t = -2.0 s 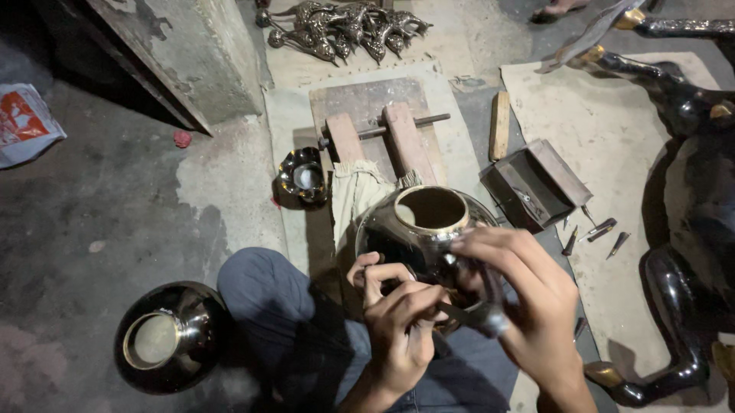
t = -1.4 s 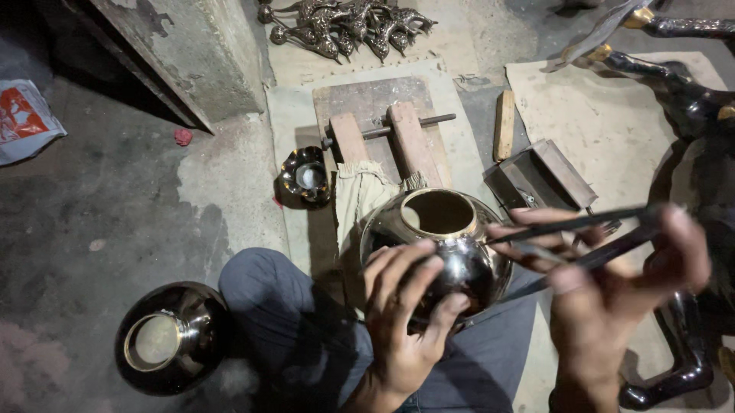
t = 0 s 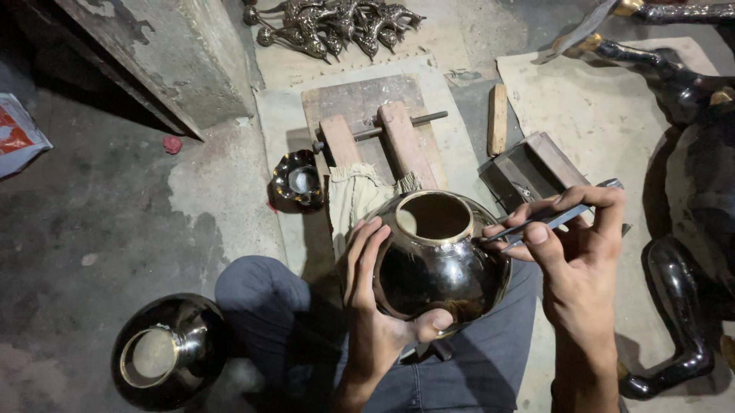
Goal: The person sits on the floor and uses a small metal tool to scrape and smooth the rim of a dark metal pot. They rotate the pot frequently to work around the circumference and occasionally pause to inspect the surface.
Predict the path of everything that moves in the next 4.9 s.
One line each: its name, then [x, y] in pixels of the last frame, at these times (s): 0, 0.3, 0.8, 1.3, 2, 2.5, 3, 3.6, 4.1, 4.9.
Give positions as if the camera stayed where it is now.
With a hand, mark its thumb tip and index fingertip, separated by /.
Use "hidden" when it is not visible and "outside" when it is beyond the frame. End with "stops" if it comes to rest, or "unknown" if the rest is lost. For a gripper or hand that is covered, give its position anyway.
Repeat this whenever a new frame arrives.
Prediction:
metal divider compass: [554, 218] [553, 219] [556, 218] [537, 226] [478, 220] [477, 221] [589, 262] [417, 271] [392, 257] [396, 265]
left hand: [456, 315]/[378, 226] [455, 316]/[380, 226] [456, 317]/[381, 227] [457, 312]/[384, 229] [454, 324]/[386, 229] [457, 321]/[387, 233] [467, 300]/[442, 260] [460, 292]/[451, 284] [409, 297]/[422, 292] [413, 309]/[425, 302]
right hand: [532, 220]/[564, 201] [529, 223]/[564, 202] [530, 219]/[568, 202] [465, 241]/[506, 219] [454, 254]/[457, 204] [451, 257]/[455, 204] [537, 277]/[579, 210] [456, 260]/[440, 229] [433, 252]/[433, 233] [434, 252]/[434, 234]

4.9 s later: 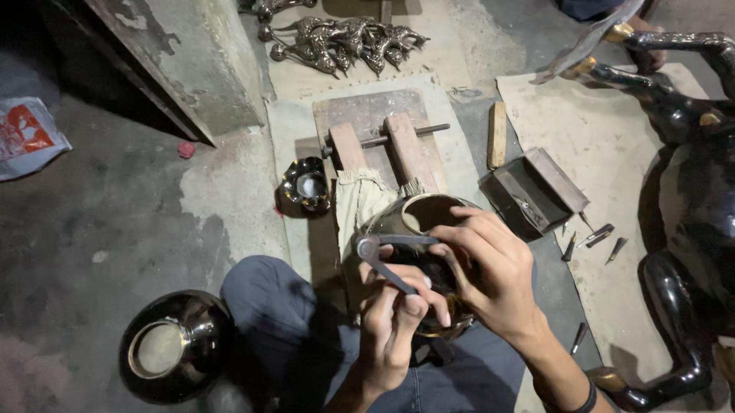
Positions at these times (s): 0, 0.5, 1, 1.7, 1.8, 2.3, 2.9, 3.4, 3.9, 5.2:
metal divider compass: [399, 259] [432, 295] [638, 288] [652, 239] [641, 247] [635, 240] [456, 271] [464, 276] [549, 226] [554, 230]
left hand: [414, 299]/[425, 296] [436, 291]/[431, 280] [439, 276]/[443, 263] [432, 279]/[437, 267] [432, 279]/[436, 268] [430, 280]/[436, 267] [438, 294]/[426, 276] [439, 285]/[434, 276] [421, 305]/[371, 225] [381, 273]/[384, 238]
right hand: [435, 248]/[435, 230] [407, 302]/[435, 257] [614, 261]/[612, 253] [672, 236]/[639, 238] [660, 234]/[632, 254] [637, 219]/[617, 251] [424, 284]/[451, 259] [434, 298]/[488, 220] [573, 229]/[595, 207] [536, 232]/[592, 209]

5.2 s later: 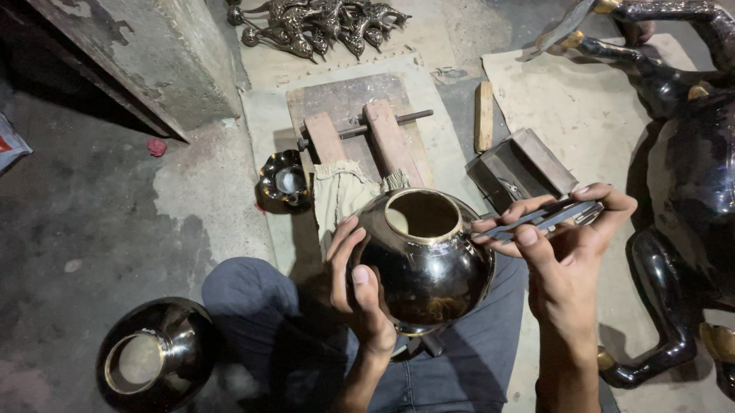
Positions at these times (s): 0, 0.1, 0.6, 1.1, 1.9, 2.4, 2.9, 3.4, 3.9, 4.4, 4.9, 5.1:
metal divider compass: [540, 218] [540, 219] [541, 218] [548, 217] [474, 216] [518, 208] [543, 210] [543, 209] [545, 213] [509, 225] [487, 231] [485, 231]
right hand: [520, 221]/[579, 194] [518, 222]/[578, 194] [512, 225]/[573, 200] [489, 227]/[568, 199] [433, 250]/[465, 196] [464, 232]/[533, 181] [502, 225]/[568, 190] [495, 229]/[564, 188] [493, 231]/[567, 196] [444, 246]/[519, 206] [454, 270]/[495, 219] [451, 266]/[494, 216]

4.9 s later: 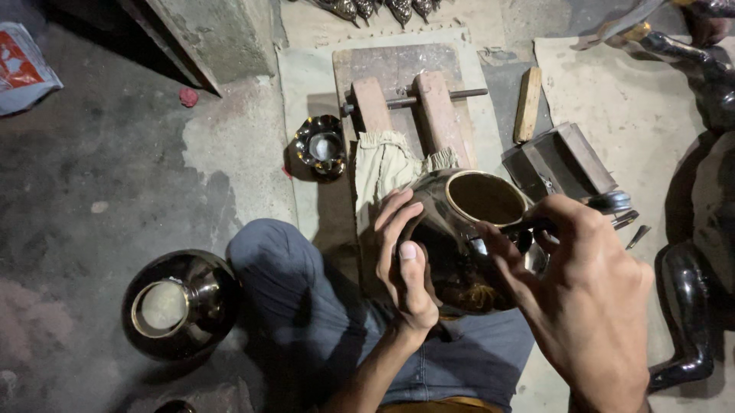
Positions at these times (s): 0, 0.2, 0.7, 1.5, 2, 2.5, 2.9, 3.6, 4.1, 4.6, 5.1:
metal divider compass: [546, 219] [544, 218] [623, 219] [623, 210] [625, 209] [622, 206] [622, 206] [622, 203] [624, 204] [619, 197] [569, 189]
left hand: [407, 247]/[415, 206] [407, 246]/[415, 206] [404, 247]/[414, 205] [402, 250]/[412, 206] [405, 247]/[416, 204] [404, 247]/[415, 204] [404, 250]/[414, 204] [407, 248]/[415, 204] [408, 248]/[416, 204] [408, 244]/[417, 202] [433, 235]/[436, 212]
right hand: [500, 255]/[558, 206] [498, 250]/[558, 203] [545, 223]/[658, 196] [551, 218]/[659, 189] [547, 218]/[652, 190] [549, 215]/[653, 188] [550, 213]/[655, 185] [548, 210]/[650, 187] [552, 217]/[658, 168] [549, 210]/[644, 181] [590, 202]/[637, 126]

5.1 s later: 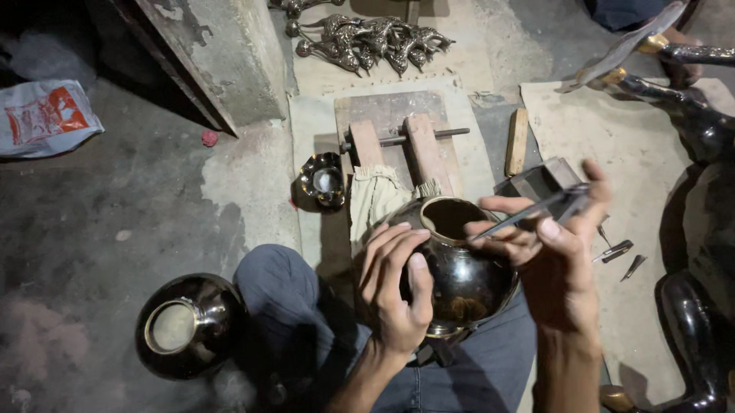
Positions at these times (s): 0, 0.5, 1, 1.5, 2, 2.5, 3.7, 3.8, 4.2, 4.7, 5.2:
metal divider compass: [531, 215] [576, 232] [605, 263] [616, 268] [621, 273] [636, 253] [573, 238] stops
left hand: [415, 256]/[417, 236] [406, 252]/[416, 235] [402, 258]/[415, 235] [402, 259]/[414, 235] stops
right hand: [544, 224]/[585, 160] [617, 229]/[558, 250] [660, 237]/[583, 269] [672, 241]/[590, 274] [677, 243]/[593, 276] [661, 236]/[620, 255] [598, 221]/[620, 222] [591, 225]/[620, 224] [574, 230]/[617, 226] [565, 224]/[616, 222] [560, 225]/[619, 225]

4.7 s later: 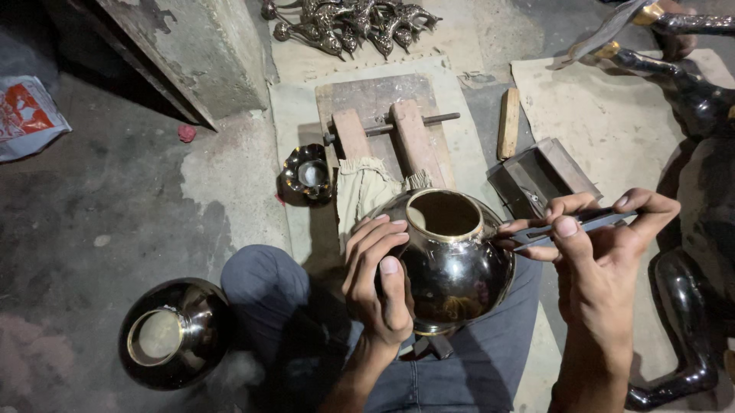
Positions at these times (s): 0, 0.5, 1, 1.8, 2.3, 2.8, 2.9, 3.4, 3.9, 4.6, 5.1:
metal divider compass: [571, 227] [576, 228] [536, 222] [501, 227] [497, 229] [496, 232] [499, 239] [556, 232] [543, 197] [552, 235] [557, 235]
right hand: [561, 211]/[616, 207] [557, 213]/[619, 210] [485, 230]/[552, 197] [456, 238]/[511, 204] [458, 245]/[510, 201] [456, 249]/[513, 204] [457, 257]/[517, 206] [590, 221]/[618, 205] [584, 190]/[562, 185] [557, 219]/[593, 219] [548, 220]/[593, 219]

